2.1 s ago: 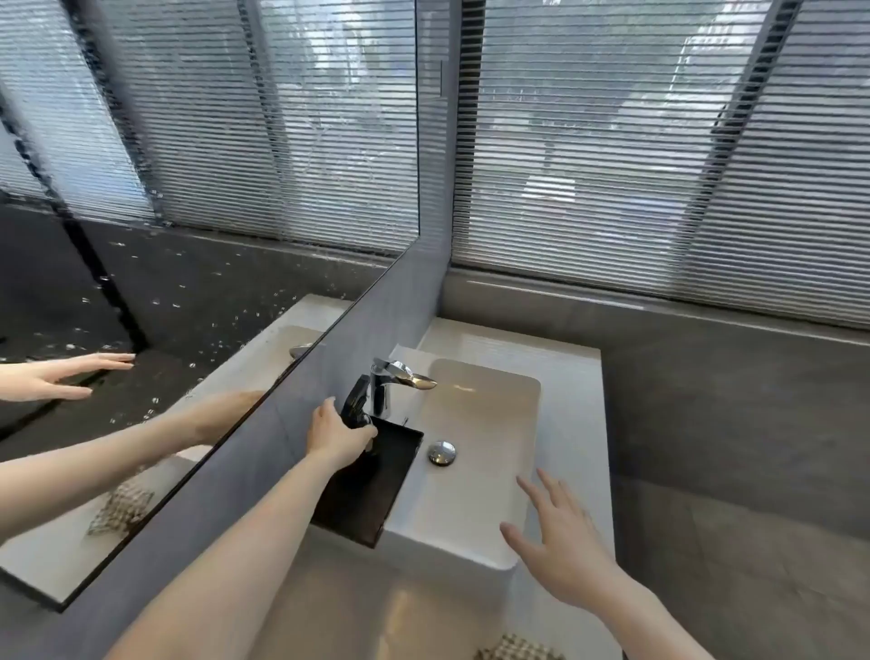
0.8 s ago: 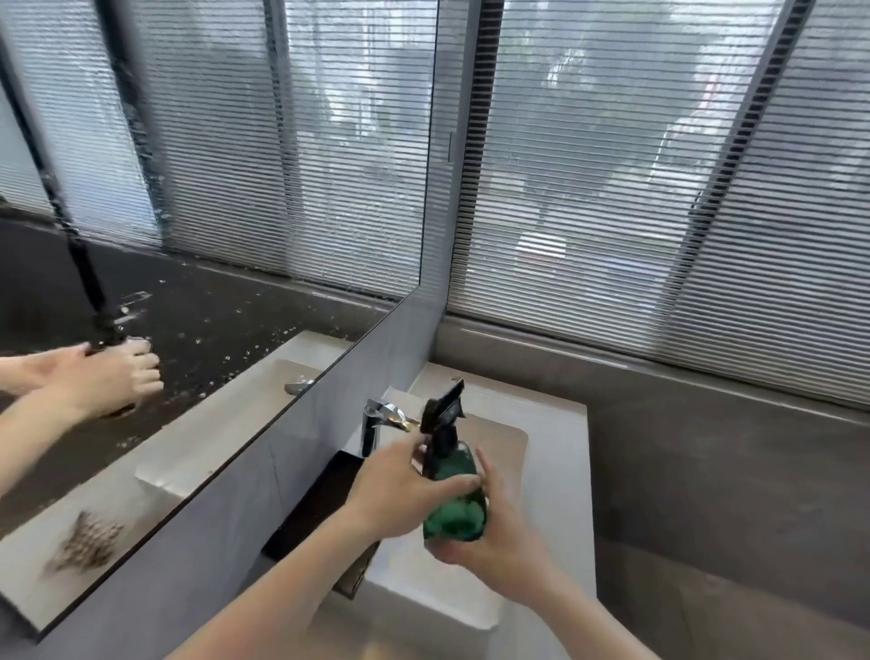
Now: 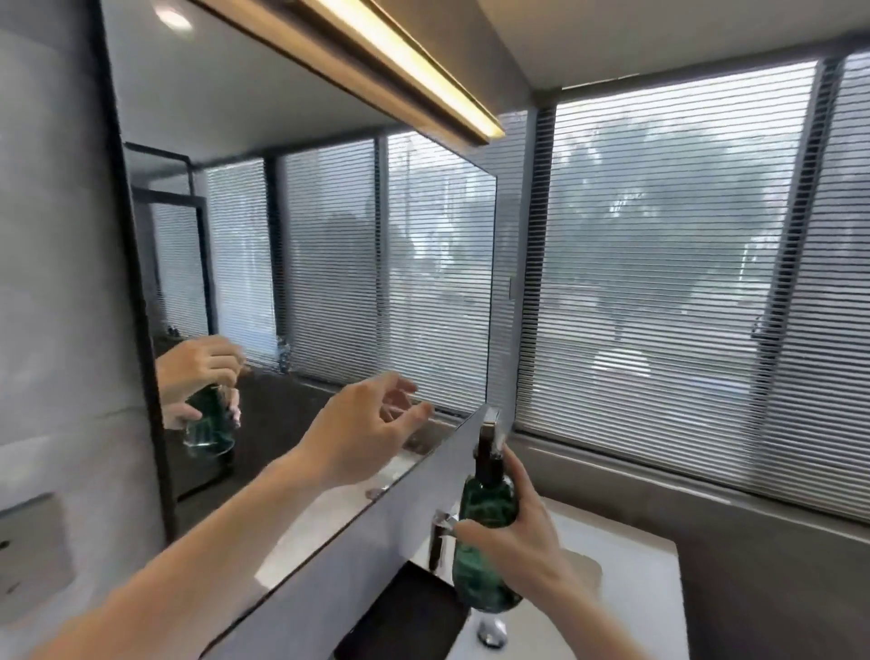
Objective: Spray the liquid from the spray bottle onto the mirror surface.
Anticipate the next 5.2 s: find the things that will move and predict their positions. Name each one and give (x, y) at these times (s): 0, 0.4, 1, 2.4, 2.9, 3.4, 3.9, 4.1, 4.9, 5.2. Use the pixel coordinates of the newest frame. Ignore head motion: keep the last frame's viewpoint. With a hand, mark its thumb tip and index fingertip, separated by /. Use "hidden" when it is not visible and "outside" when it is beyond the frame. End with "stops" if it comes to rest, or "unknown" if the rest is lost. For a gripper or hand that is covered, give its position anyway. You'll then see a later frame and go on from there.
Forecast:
green spray bottle: (487, 531) (481, 424) (389, 245) (421, 289) (404, 270) (384, 336) (398, 413) (409, 431) (384, 534) (389, 575)
left hand: (433, 402)/(422, 390) (293, 227)/(297, 210) (69, 149)/(22, 40) (88, 170)/(30, 42) (84, 166)/(31, 41) (77, 167)/(29, 42) (77, 167)/(33, 42) (78, 166)/(28, 39) (69, 165)/(24, 31) (79, 202)/(30, 70)
right hand: (463, 528)/(488, 441) (439, 403)/(469, 331) (341, 188)/(370, 172) (393, 232)/(395, 224) (389, 202)/(374, 189) (358, 276)/(344, 267) (363, 362)/(356, 351) (373, 381)/(363, 366) (334, 494)/(347, 480) (337, 541)/(328, 513)

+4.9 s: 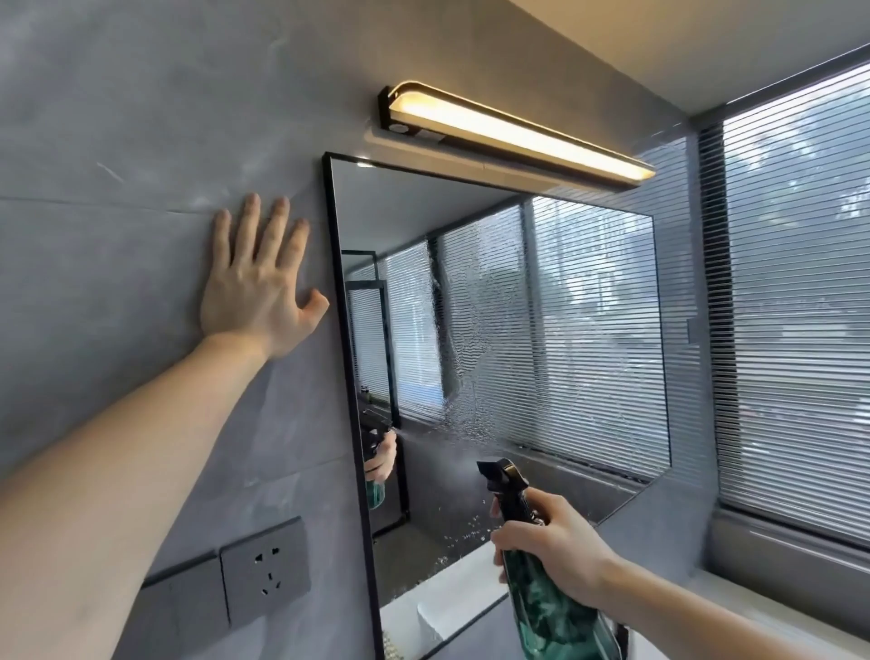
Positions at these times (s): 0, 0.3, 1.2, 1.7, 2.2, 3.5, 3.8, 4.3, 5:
green spray bottle: (546, 599) (555, 645) (543, 648) (501, 474) (529, 414) (672, 312) (679, 301) (664, 352) (682, 415)
left hand: (312, 288)/(294, 216) (316, 310)/(296, 237) (317, 310)/(296, 240) (320, 311)/(293, 241) (320, 312)/(297, 246) (323, 311)/(297, 246) (324, 312)/(298, 247) (339, 330)/(320, 257) (352, 344)/(331, 271)
right hand: (495, 547)/(507, 535) (500, 595)/(491, 567) (480, 610)/(481, 577) (459, 426)/(451, 401) (500, 361)/(499, 348) (656, 267)/(653, 268) (661, 255)/(660, 260) (639, 306)/(640, 307) (649, 368)/(649, 372)

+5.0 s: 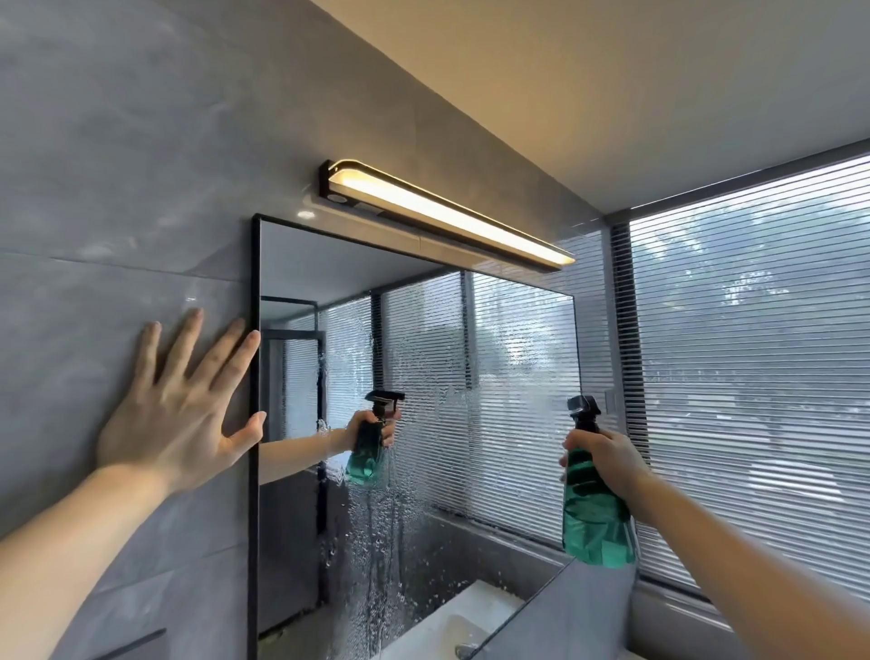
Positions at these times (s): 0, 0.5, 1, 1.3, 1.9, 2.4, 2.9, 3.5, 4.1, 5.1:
green spray bottle: (594, 494) (622, 532) (608, 571) (598, 596) (620, 656) outside (638, 643) outside outside outside
right hand: (565, 445)/(565, 448) (592, 481)/(593, 485) (569, 519)/(570, 521) (555, 546)/(556, 543) (570, 601)/(575, 600) (563, 618)/(572, 618) (599, 574)/(601, 581) (537, 652)/(537, 645) outside/(489, 637) outside

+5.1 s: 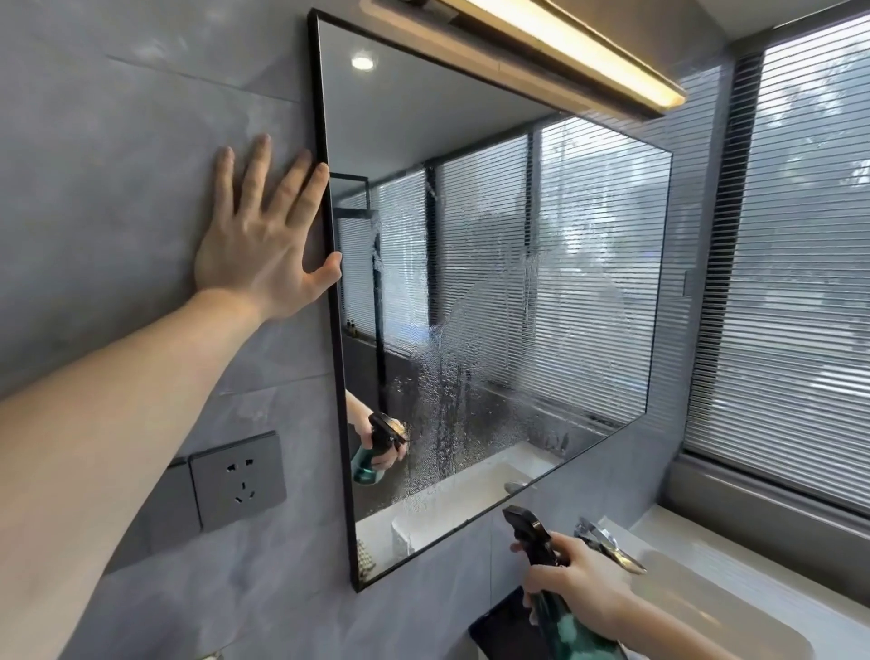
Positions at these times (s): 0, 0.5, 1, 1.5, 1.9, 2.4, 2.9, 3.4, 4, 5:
green spray bottle: (561, 622) (528, 613) (500, 548) (483, 438) (486, 346) (512, 277) (571, 279) (576, 289) (581, 453) (648, 529)
right hand: (532, 586)/(516, 560) (488, 573)/(483, 549) (460, 499)/(455, 471) (455, 388)/(456, 375) (468, 289)/(457, 267) (500, 209)/(492, 193) (570, 216)/(562, 199) (572, 228)/(572, 219) (546, 400)/(546, 396) (612, 476)/(617, 473)

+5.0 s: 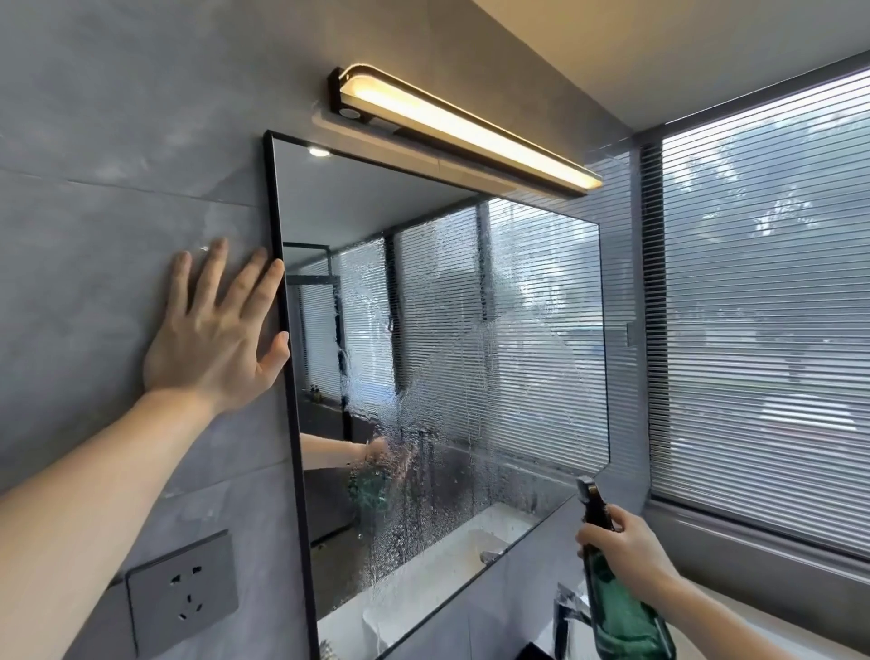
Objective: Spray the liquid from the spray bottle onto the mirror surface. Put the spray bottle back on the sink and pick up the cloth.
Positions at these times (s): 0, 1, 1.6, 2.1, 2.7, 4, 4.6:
green spray bottle: (618, 595) outside outside outside outside outside outside
left hand: (280, 330)/(267, 257) (284, 330)/(269, 258) (545, 654)/(525, 571) outside outside outside outside
right hand: (578, 540)/(583, 536) outside/(482, 657) outside outside outside outside outside

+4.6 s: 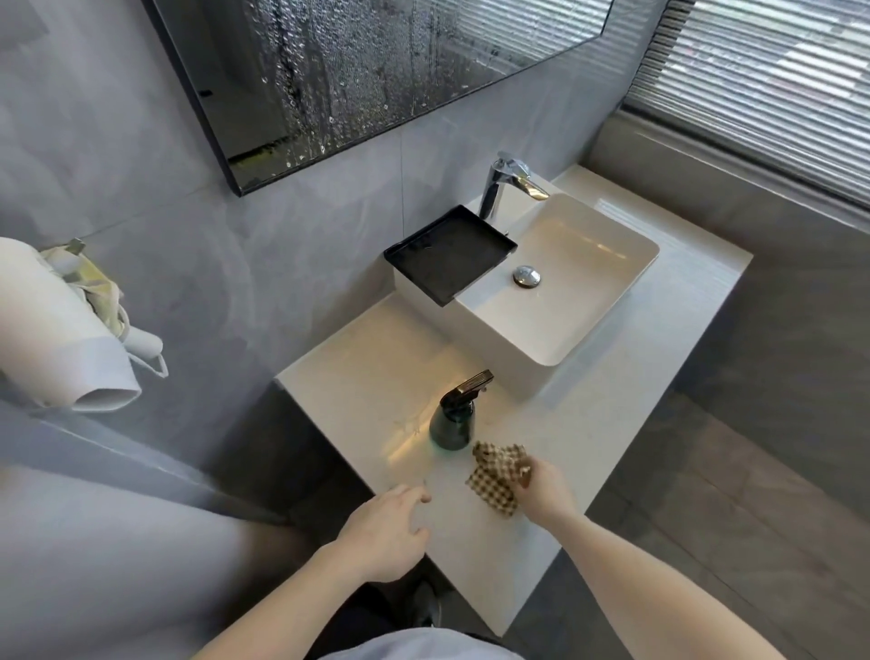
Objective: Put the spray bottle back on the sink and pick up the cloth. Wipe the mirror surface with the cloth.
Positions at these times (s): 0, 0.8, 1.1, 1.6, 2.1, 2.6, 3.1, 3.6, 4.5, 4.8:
brown checkered cloth: (498, 476) (515, 553) (544, 488) (498, 562) (500, 546) (482, 538) (532, 489) (500, 35) hidden hidden
left hand: (430, 519)/(431, 487) (479, 508)/(491, 507) (495, 477)/(507, 468) (454, 590)/(464, 587) (468, 510)/(469, 487) (415, 524)/(424, 504) (424, 433)/(436, 418) (360, 29)/(378, 2) unknown
right hand: (514, 481)/(514, 464) (540, 507)/(537, 506) (569, 503)/(567, 478) (540, 623)/(514, 601) (521, 531)/(542, 504) (491, 528)/(512, 528) (509, 473)/(518, 474) (510, 168)/(510, 155) unknown

